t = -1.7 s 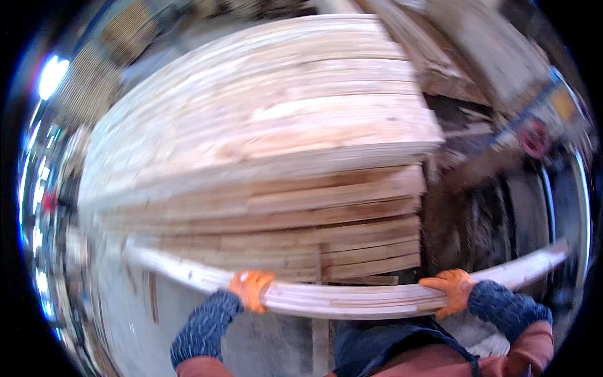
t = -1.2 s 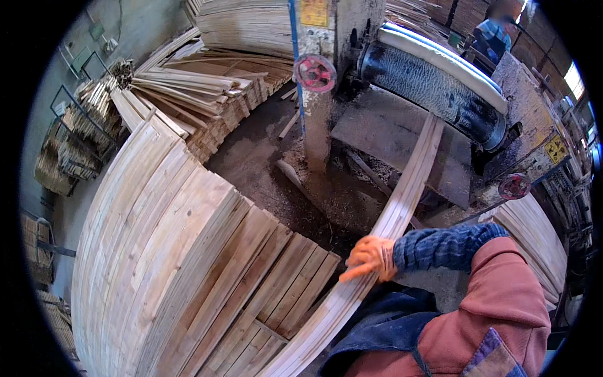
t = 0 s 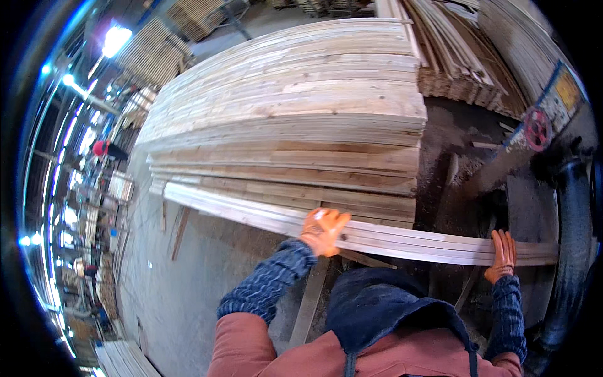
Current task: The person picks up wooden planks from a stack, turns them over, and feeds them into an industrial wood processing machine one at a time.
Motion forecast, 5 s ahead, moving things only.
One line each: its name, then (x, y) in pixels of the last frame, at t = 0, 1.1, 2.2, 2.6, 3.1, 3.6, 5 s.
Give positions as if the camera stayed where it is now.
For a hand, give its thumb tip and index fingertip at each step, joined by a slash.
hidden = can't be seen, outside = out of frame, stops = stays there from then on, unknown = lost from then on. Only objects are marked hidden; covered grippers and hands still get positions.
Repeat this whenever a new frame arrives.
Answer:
bundle of long pale wooden planks: (344, 233) (421, 244) (521, 254) (521, 254) hidden hidden hidden
bundle of long pale wooden planks: (287, 176) (287, 176) (287, 176) (304, 168) (275, 192) (238, 194) (383, 244)
left hand: (335, 249)/(345, 217) (343, 256)/(348, 218) (337, 250)/(339, 239) (319, 246)/(317, 238) (291, 209)/(294, 213) (290, 219)/(295, 215) (285, 233)/(293, 207)
right hand: (488, 268)/(492, 232) (458, 265)/(463, 225) (413, 200)/(428, 193) (426, 194)/(428, 190) (422, 224)/(419, 228) (374, 219)/(374, 222) (447, 280)/(449, 243)

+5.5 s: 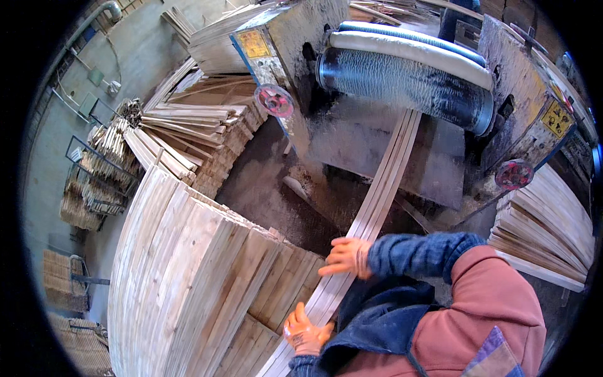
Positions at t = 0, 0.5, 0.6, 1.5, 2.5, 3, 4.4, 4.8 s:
bundle of long pale wooden planks: (339, 278) (348, 266) (355, 258) (312, 314) (352, 237) (372, 178) hidden hidden
bundle of long pale wooden planks: (231, 297) (231, 297) (231, 297) (231, 297) (231, 297) (231, 297) (242, 348) (236, 359)
left hand: (330, 324)/(299, 305) (305, 368)/(274, 354) (313, 360)/(282, 345) (305, 350)/(270, 337) (317, 338)/(283, 323) (291, 312)/(284, 301) (263, 340)/(266, 332) (250, 355)/(258, 348)
right hand: (359, 269)/(321, 270) (391, 204)/(355, 208) (396, 196)/(360, 195) (387, 207)/(347, 207) (379, 214)/(343, 202) (293, 232)/(289, 220) (316, 247)/(319, 243) (323, 243)/(327, 246)

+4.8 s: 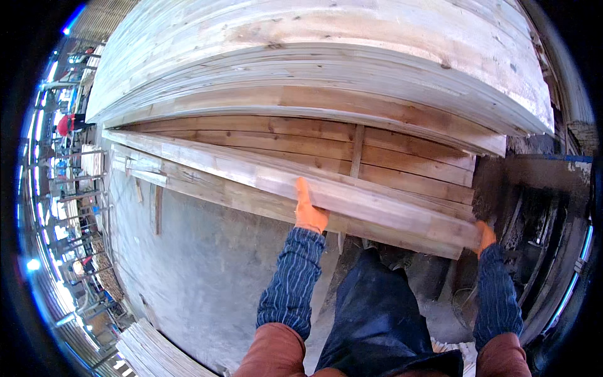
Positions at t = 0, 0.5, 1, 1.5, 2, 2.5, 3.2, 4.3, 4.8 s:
bundle of long pale wooden planks: (287, 182) (240, 232) (275, 271) (427, 313) (488, 317) (483, 304) (421, 250) (489, 261) (517, 279)
left hand: (299, 186)/(309, 181) (350, 270)/(353, 251) (334, 292)/(335, 249) (292, 270)/(307, 233) (366, 298)/(382, 259) (463, 326)/(495, 299) (447, 314)/(473, 280) (438, 329)/(467, 295) (388, 327)/(413, 297)
right hand: (479, 220)/(472, 220) (375, 264)/(368, 241) (426, 326)/(419, 281) (447, 332)/(454, 290) (503, 317)/(527, 293) (491, 315)/(502, 290) (512, 310)/(523, 294) (471, 319)/(480, 292) (518, 309)/(528, 281)

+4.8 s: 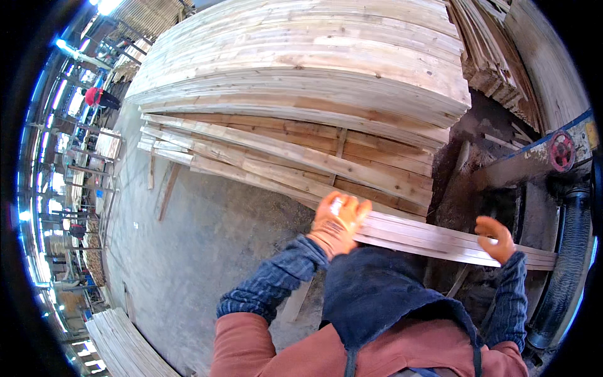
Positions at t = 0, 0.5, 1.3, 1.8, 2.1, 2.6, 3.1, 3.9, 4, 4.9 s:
bundle of long pale wooden planks: (485, 251) (540, 263) (540, 263) hidden hidden hidden hidden hidden hidden hidden
bundle of long pale wooden planks: (287, 152) (296, 161) (291, 192) (277, 195) (299, 204) (362, 250) (423, 225) (442, 236) (447, 234) (422, 235)
left hand: (354, 243)/(367, 204) (375, 194)/(373, 180) (309, 171)/(315, 175) (356, 250)/(359, 242) (281, 199)/(290, 169) (282, 212)/(296, 189) (344, 215)/(361, 181) (332, 224)/(345, 188) (310, 215)/(323, 178) (398, 249)/(416, 212)
right hand: (478, 244)/(479, 217) (398, 203)/(397, 186) (376, 196)/(384, 195) (330, 216)/(331, 196) (399, 250)/(398, 219) (427, 280)/(431, 242) (491, 264)/(510, 233) (479, 265)/(481, 229) (490, 263)/(492, 230) (473, 266)/(475, 228)

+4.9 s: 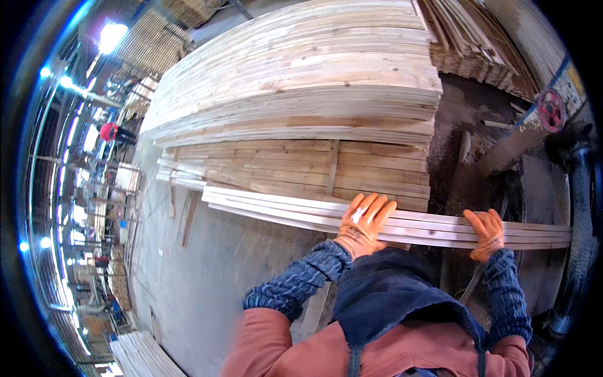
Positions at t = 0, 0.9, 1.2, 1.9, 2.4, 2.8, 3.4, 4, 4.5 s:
bundle of long pale wooden planks: (415, 228) (505, 229) (534, 238) (545, 217) hidden hidden hidden hidden hidden
bundle of long pale wooden planks: (297, 123) (297, 123) (297, 123) (297, 123) (310, 117) (311, 124) (276, 158) (242, 165) (256, 171)
left hand: (385, 243)/(394, 203) (361, 236)/(367, 193) (382, 259)/(394, 218) (346, 187)/(351, 186) (310, 146)/(318, 144) (313, 150)/(322, 149) (291, 176)/(298, 182) (328, 218)/(332, 211) (276, 205)/(284, 178)
right hand: (475, 253)/(468, 212) (467, 245)/(459, 205) (501, 257)/(500, 223) (439, 152)/(450, 146) (441, 144)/(447, 137) (450, 166)/(450, 160) (445, 207)/(447, 211) (312, 199)/(312, 193) (372, 240)/(373, 216)

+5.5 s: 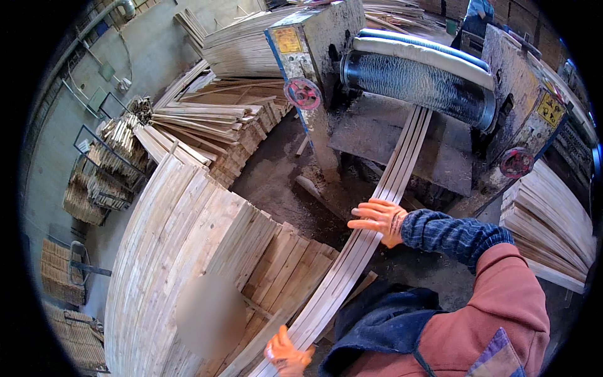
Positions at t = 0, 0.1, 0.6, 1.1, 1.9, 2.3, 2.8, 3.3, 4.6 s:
bundle of long pale wooden planks: (339, 283) (346, 274) (338, 299) (306, 323) (329, 290) (337, 278) (329, 281) (279, 259) hidden
bundle of long pale wooden planks: (264, 337) (264, 337) (264, 337) (264, 337) (264, 337) (264, 337) (264, 337) (264, 337) outside
left hand: (314, 347)/(283, 329) (326, 336)/(297, 315) (333, 340)/(300, 325) (325, 326)/(291, 316) (301, 359)/(271, 341) (337, 316)/(304, 295) (345, 322)/(310, 302) (285, 321)/(282, 316) (329, 340)/(332, 332)
right hand: (384, 235)/(350, 224) (380, 249)/(347, 243) (395, 237)/(355, 235) (397, 193)/(366, 182) (390, 202)/(354, 196) (361, 263)/(323, 269) (385, 234)/(345, 239) (392, 230)/(358, 223) (297, 359)/(289, 348)

